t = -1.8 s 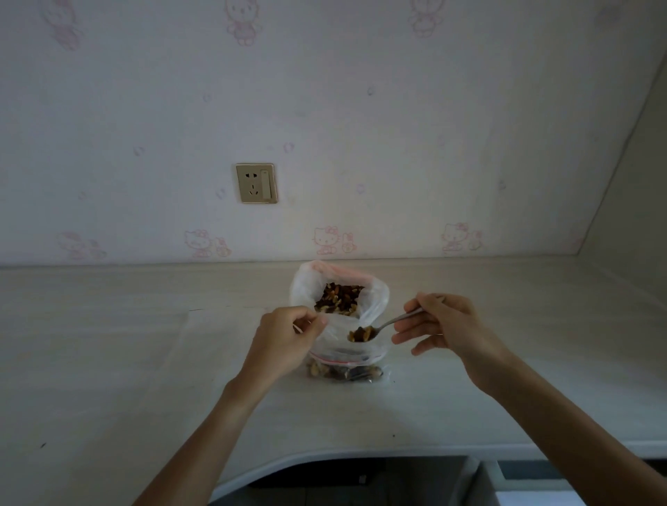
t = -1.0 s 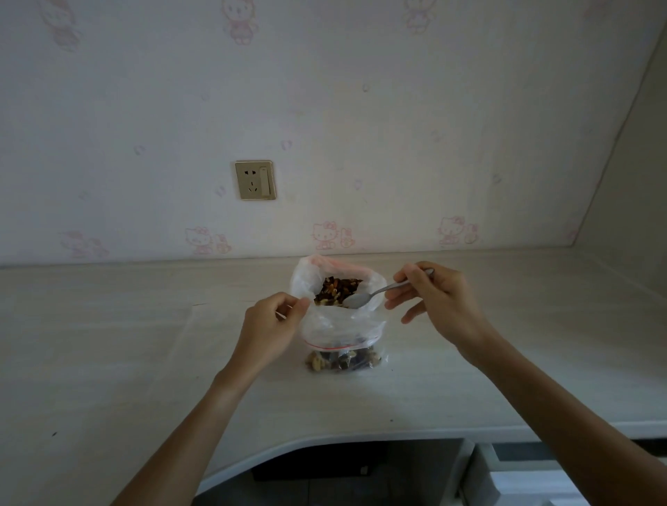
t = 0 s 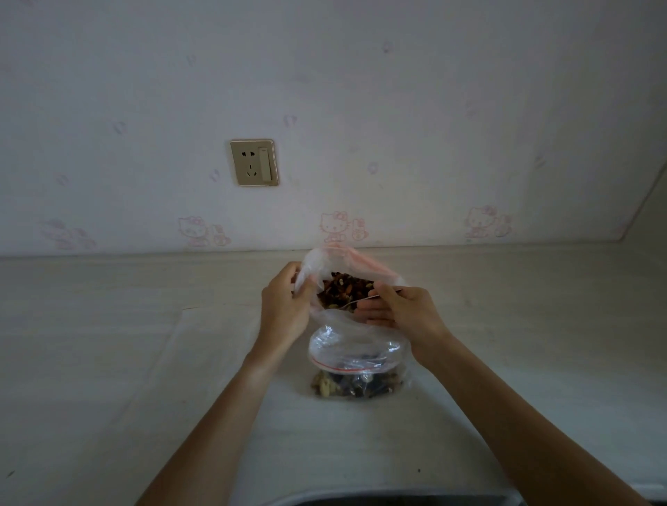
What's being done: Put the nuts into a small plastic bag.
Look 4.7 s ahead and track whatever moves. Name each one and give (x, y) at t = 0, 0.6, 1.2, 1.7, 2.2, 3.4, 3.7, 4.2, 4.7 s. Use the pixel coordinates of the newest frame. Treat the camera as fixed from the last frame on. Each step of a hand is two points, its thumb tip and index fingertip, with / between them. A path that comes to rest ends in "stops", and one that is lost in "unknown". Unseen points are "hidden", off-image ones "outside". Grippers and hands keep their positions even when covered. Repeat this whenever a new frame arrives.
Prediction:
metal spoon: (363, 299) (367, 297) (369, 297) (384, 297) (404, 298) (404, 322) (396, 296) (394, 302) (390, 298)
left hand: (311, 275)/(313, 284) (311, 273)/(316, 278) (320, 273)/(324, 277) (315, 272)/(311, 268) (316, 297)/(307, 321) (321, 323)/(327, 333) (305, 297)/(297, 309) (326, 319)/(314, 303) (340, 317)/(321, 297)
right hand: (376, 284)/(365, 298) (384, 285)/(373, 296) (382, 287)/(369, 297) (404, 282)/(389, 295) (433, 274)/(415, 293) (440, 288)/(418, 312) (438, 272)/(416, 289) (400, 284)/(388, 304) (399, 276)/(387, 296)

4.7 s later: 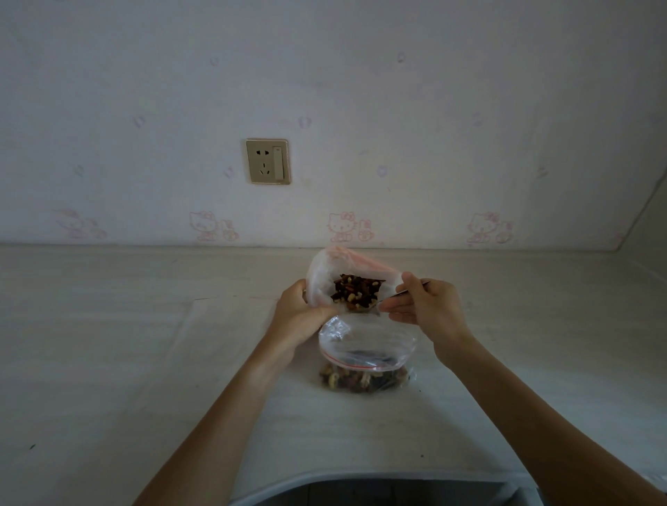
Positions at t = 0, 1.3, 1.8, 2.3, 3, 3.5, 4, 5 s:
metal spoon: (396, 295) (387, 295) (407, 279) (450, 353) (450, 352) (409, 294) (373, 290) (376, 289)
left hand: (348, 312)/(329, 293) (317, 271)/(321, 294) (317, 284)/(306, 301) (336, 318)/(341, 330) (331, 316)/(336, 330) (312, 280)/(291, 283) (321, 275)/(309, 296) (325, 267)/(319, 282)
right hand: (406, 275)/(394, 294) (406, 285)/(392, 293) (432, 259)/(414, 273) (443, 297)/(429, 321) (447, 289)/(431, 314) (434, 266)/(412, 284) (382, 280)/(371, 294) (395, 283)/(381, 291)

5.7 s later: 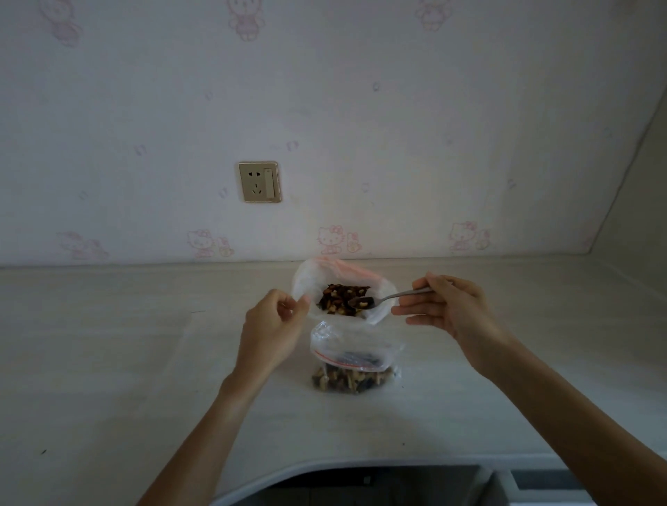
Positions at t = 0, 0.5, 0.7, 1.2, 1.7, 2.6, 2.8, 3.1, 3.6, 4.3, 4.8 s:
metal spoon: (392, 296) (374, 350) (374, 352) (377, 309) (369, 329) stops
small clear zip bag with nuts: (354, 360) (354, 361) (351, 361) (351, 361) (349, 360) (352, 357) (351, 357) (357, 351) (354, 349) (356, 343) (355, 341)
left hand: (306, 297)/(294, 312) (326, 323)/(331, 333) (321, 327)/(326, 335) (319, 334)/(325, 344) (294, 323)/(306, 340) (324, 349)/(306, 347) (311, 343)/(306, 346) (330, 325)/(335, 340) (335, 323)/(322, 331) (337, 311)/(335, 323) (343, 312)/(330, 317)
right hand: (427, 275)/(411, 290) (395, 322)/(380, 332) (400, 318)/(381, 328) (403, 289)/(389, 301) (405, 305)/(414, 311) (385, 348)/(397, 348) (394, 342)/(403, 344) (385, 329)/(377, 346) (391, 335)/(385, 335) (395, 313)/(382, 329) (385, 320)/(384, 324)

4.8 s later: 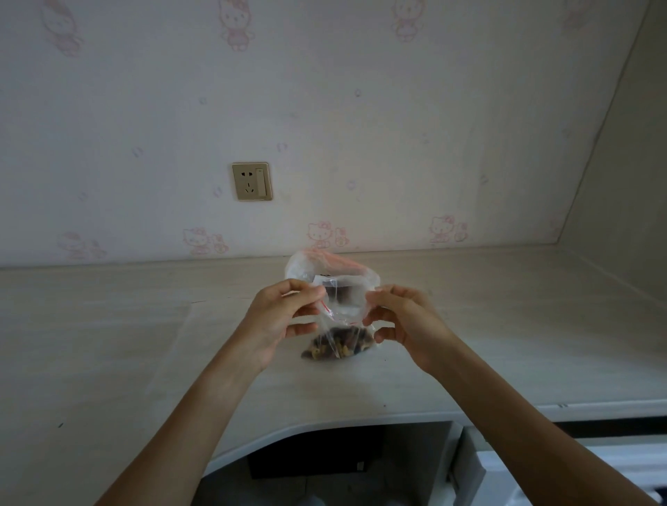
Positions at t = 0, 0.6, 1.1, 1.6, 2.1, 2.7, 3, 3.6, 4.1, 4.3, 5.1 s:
small clear zip bag with nuts: (341, 318) (341, 319) (339, 316) (343, 318) (339, 312) (343, 310) (344, 308) (346, 298) (350, 310) (345, 309) (346, 315)
left hand: (329, 292)/(318, 296) (321, 285)/(327, 303) (326, 289)/(317, 286) (321, 282)/(321, 294) (319, 276)/(310, 274) (312, 264)/(315, 275) (330, 244)/(324, 255) (316, 246)/(317, 244) (335, 248)/(323, 242) (305, 252)/(316, 245) (328, 292)/(338, 276)
right hand: (367, 299)/(366, 304) (367, 283)/(356, 300) (374, 289)/(371, 287) (371, 290)/(378, 301) (369, 288)/(366, 290) (372, 264)/(369, 268) (354, 258)/(359, 259) (380, 252)/(372, 246) (360, 246)/(367, 238) (376, 253)/(367, 240) (358, 299)/(338, 283)

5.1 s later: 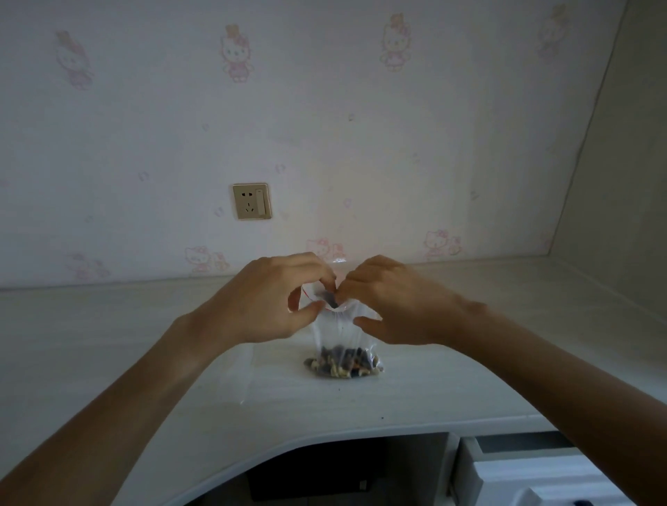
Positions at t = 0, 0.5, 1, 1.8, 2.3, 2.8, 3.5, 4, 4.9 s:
small clear zip bag with nuts: (343, 329) (341, 332) (336, 325) (333, 326) (332, 329) (328, 337) (328, 334) (330, 330) (333, 324)
left hand: (325, 307)/(334, 292) (323, 296)/(303, 292) (319, 281)/(298, 286) (309, 290)/(287, 275) (338, 285)/(338, 277) (347, 288)/(340, 282) (341, 267)/(339, 278) (339, 269)/(323, 279) (313, 289)/(302, 266)
right hand: (354, 314)/(334, 298) (348, 294)/(359, 285) (346, 271)/(353, 272) (358, 290)/(364, 277) (340, 280)/(349, 278) (352, 279)/(353, 279) (349, 268)/(348, 274) (349, 260)/(350, 270) (383, 267)/(378, 261)

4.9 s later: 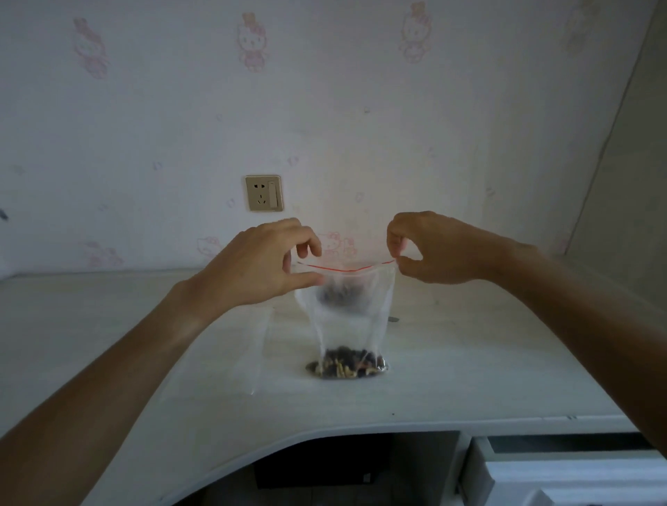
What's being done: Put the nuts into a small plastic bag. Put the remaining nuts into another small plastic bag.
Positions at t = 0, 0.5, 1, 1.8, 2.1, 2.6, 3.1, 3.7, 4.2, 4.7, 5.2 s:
small clear zip bag with nuts: (347, 318) (347, 318) (401, 290) (436, 262) stops
empty small clear zip bag: (222, 349) (222, 349) (222, 349) (222, 349) (222, 349) (239, 351) (229, 326) (352, 305) (359, 298) (352, 297) (345, 304)
left hand: (327, 282)/(316, 259) (337, 338)/(330, 312) (356, 311)/(360, 309) (361, 356)/(364, 343) (343, 334)/(349, 328) (239, 331)/(224, 334) (219, 295)/(218, 293) (299, 237)/(295, 247) (342, 276)/(336, 270) (314, 265)/(322, 260) (317, 280)/(324, 284)
right hand: (399, 262)/(394, 256) (369, 318)/(370, 295) (421, 298)/(407, 310) (468, 239)/(461, 256) (411, 265)/(406, 270) (322, 366)/(319, 361) (330, 347)/(325, 349) (371, 278)/(357, 276) (351, 286)/(364, 264) (354, 274)/(367, 270) (382, 279)/(379, 285)

